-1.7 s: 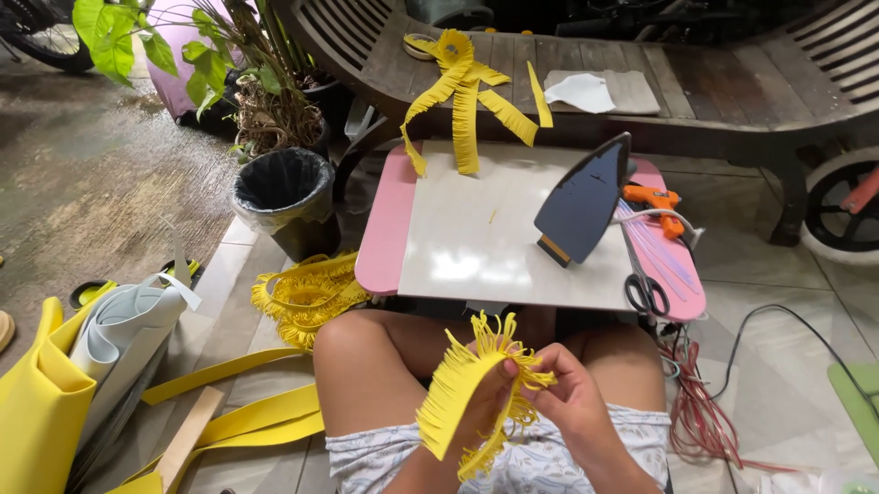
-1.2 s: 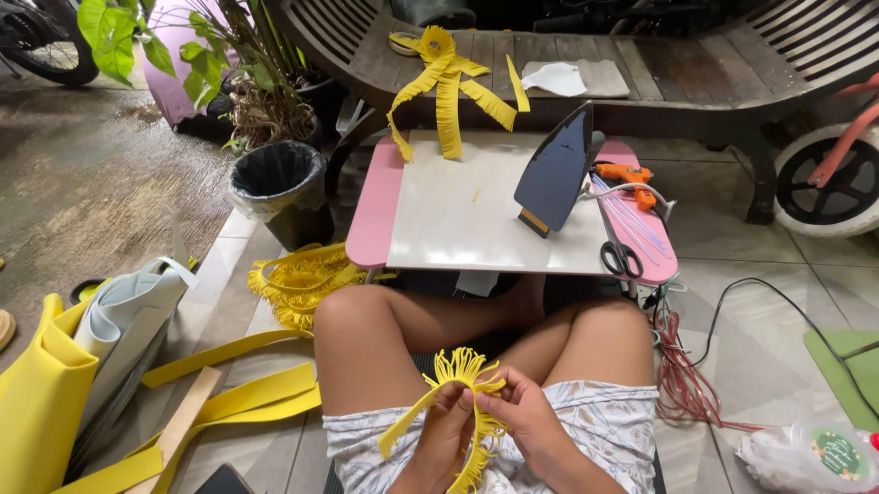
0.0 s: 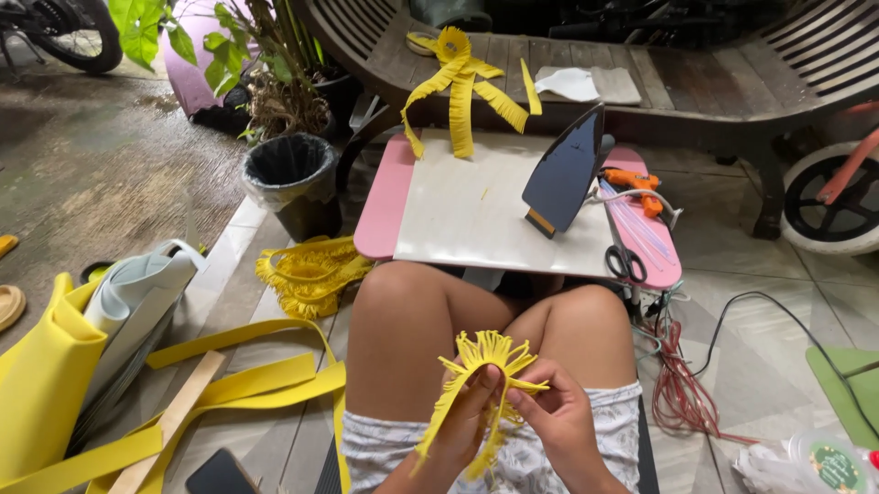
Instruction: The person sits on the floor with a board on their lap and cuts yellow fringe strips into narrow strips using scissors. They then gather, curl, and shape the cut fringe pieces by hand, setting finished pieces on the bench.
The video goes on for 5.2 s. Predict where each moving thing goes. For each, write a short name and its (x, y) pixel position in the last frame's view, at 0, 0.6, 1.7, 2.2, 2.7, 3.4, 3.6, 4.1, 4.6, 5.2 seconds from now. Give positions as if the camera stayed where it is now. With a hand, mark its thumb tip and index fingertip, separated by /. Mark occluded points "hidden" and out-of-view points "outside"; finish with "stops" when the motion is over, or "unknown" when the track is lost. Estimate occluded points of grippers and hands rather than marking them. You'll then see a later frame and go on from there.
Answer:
yellow fringed foam strip: (488, 358) (538, 247) (491, 243) (477, 226) (495, 241) (455, 235) (480, 229) (492, 211) (494, 211) (517, 227)
black-handled scissors: (622, 252) (622, 252) (622, 252) (622, 252) (622, 252) (622, 252) (622, 252) (622, 252) (622, 252) (604, 260)
left hand: (494, 372)/(493, 369) (517, 241)/(528, 246) (474, 219)/(487, 223) (462, 217)/(480, 232) (485, 241)/(496, 237) (451, 216)/(464, 218) (474, 232)/(485, 223) (492, 241)/(480, 245) (497, 239)/(486, 247) (493, 227)/(500, 230)
right hand: (511, 398)/(521, 391) (548, 302)/(560, 292) (496, 275)/(500, 269) (484, 269)/(520, 233) (520, 256)/(523, 245) (516, 253)/(508, 254) (515, 235)/(504, 237) (489, 210)/(504, 226) (483, 219)/(493, 229) (576, 237)/(584, 231)

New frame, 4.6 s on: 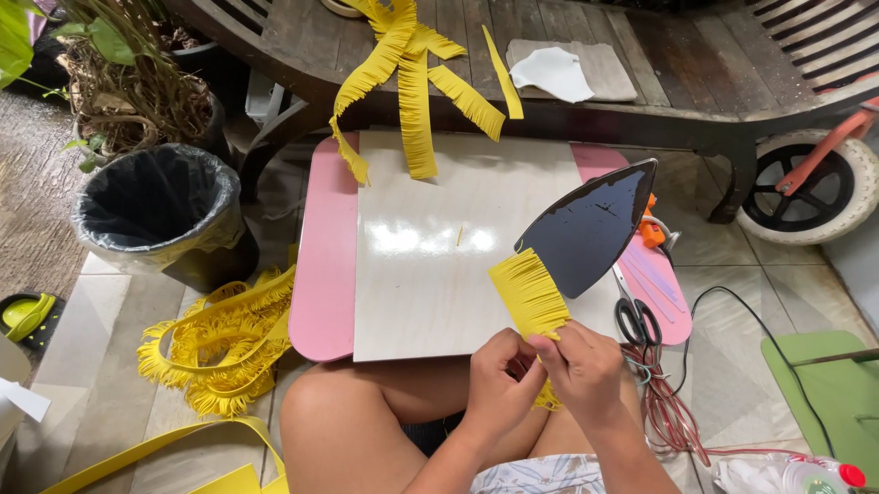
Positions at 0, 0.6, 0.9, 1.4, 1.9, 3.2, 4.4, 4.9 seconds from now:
yellow fringed foam strip: (540, 313) (561, 316) (580, 309) (587, 308) (588, 306) (582, 308) stops
black-handled scissors: (632, 309) (630, 303) (632, 303) (632, 301) (684, 338) (595, 307) stops
left hand: (548, 355)/(533, 366) (528, 318)/(534, 316) (545, 296)/(545, 292) (554, 289)/(548, 299) (553, 287)/(547, 299) (540, 288)/(533, 268) (563, 312)/(554, 323) (566, 318)/(554, 325)
right hand: (532, 335)/(545, 346) (632, 317)/(644, 311) (644, 324)/(654, 311) (647, 327)/(656, 308) (709, 376)/(705, 357) (636, 326)/(635, 326) stops

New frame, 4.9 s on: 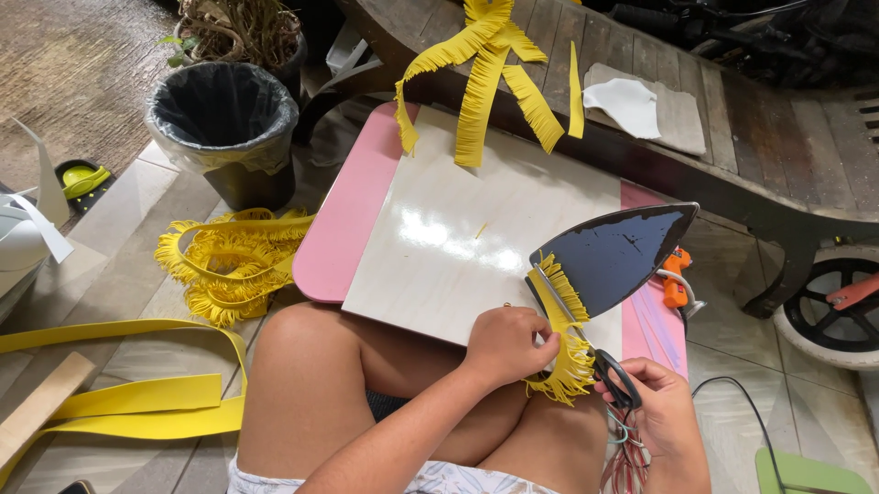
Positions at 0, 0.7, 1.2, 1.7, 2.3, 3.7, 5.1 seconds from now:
black-handled scissors: (593, 353) (593, 343) (598, 358) (640, 400) (637, 385) (593, 345) (601, 355)
left hand: (551, 336)/(536, 340) (559, 336)/(540, 344) (551, 321)/(541, 332) (553, 322)/(539, 332) (552, 328)/(540, 337) (559, 349)/(546, 348) (535, 318)/(534, 304)
right hand: (617, 375)/(614, 373) (619, 372)/(617, 369) (628, 386)/(625, 386) (677, 434)/(669, 431) (669, 416)/(662, 417) (621, 372)/(615, 370) (631, 383)/(626, 379)

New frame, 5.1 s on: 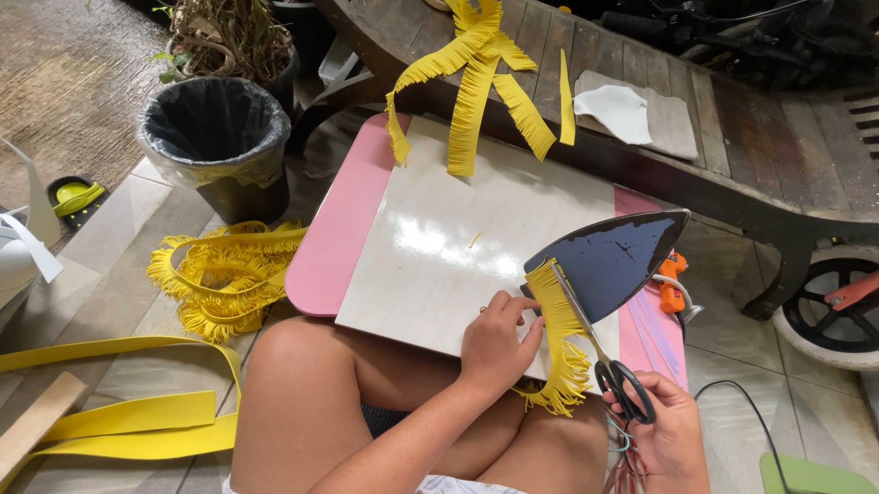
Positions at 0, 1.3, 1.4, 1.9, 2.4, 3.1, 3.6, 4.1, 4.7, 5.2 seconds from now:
yellow fringed foam strip: (563, 338) (586, 346) stops
left hand: (534, 322)/(532, 308) (574, 361)/(561, 361) (577, 362)/(562, 362) (577, 360)/(563, 361) (574, 358)/(560, 360) stops

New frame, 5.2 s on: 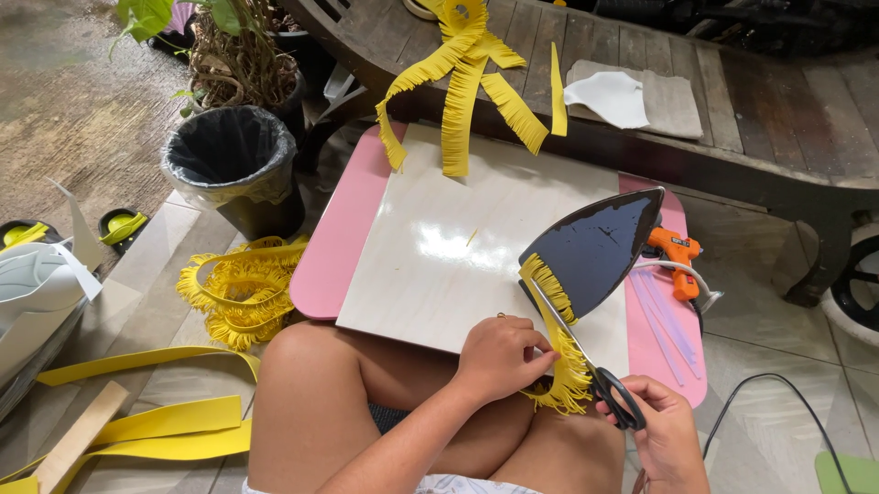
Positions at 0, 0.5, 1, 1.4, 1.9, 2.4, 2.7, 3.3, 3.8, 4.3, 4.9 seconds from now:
black-handled scissors: (593, 369) (598, 373) (593, 360) (593, 356) (588, 354) (592, 358) (588, 345) (590, 344) (591, 348) (604, 367) (650, 375)
right hand: (621, 395)/(616, 392) (628, 400)/(624, 397) (622, 384)/(617, 384) (622, 384)/(617, 382) (619, 382)/(614, 381) (622, 386)/(617, 387) (618, 371)/(613, 369) (623, 368)/(618, 370) (625, 372)/(620, 376) (637, 396)/(635, 400) (656, 405)/(664, 403)

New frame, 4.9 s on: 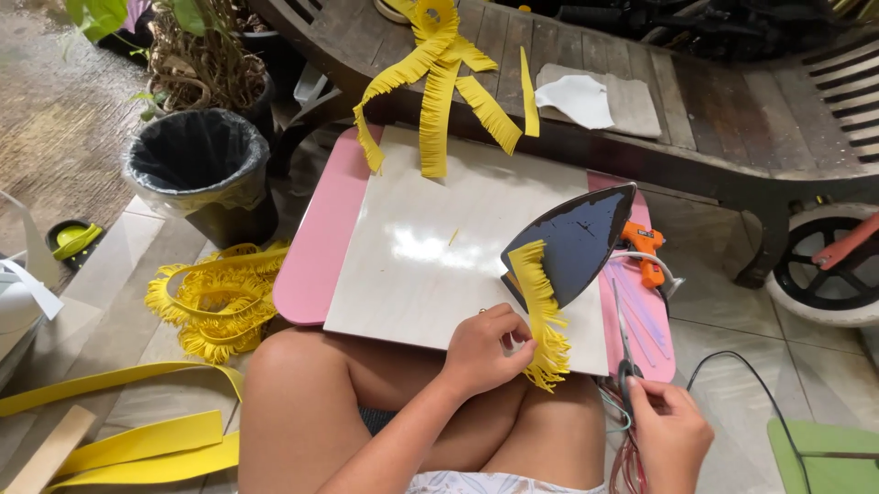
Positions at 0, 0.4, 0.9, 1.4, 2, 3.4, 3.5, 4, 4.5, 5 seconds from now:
yellow fringed foam strip: (543, 316) (508, 346) (502, 380) (475, 362) (458, 368) (441, 380) (448, 382) (450, 383) (443, 386) (422, 345)
black-handled scissors: (628, 360) (596, 343) (574, 349) stops
left hand: (530, 346)/(522, 345) (493, 369)/(487, 364) (468, 411)/(456, 403) (442, 353)/(456, 357) (444, 344)/(440, 352) (421, 335)/(431, 342) (434, 343)/(440, 348) (441, 346)/(443, 357) (444, 340)/(432, 355) (439, 339)/(426, 353)
right hand: (634, 387)/(640, 385) (595, 363)/(605, 366) (572, 327)/(493, 347) (476, 345)/(483, 340) (461, 333)/(462, 337) (540, 303)/(503, 292) (517, 307)/(473, 295) (457, 317)/(461, 342) (436, 320)/(448, 345) (395, 335)/(408, 348)

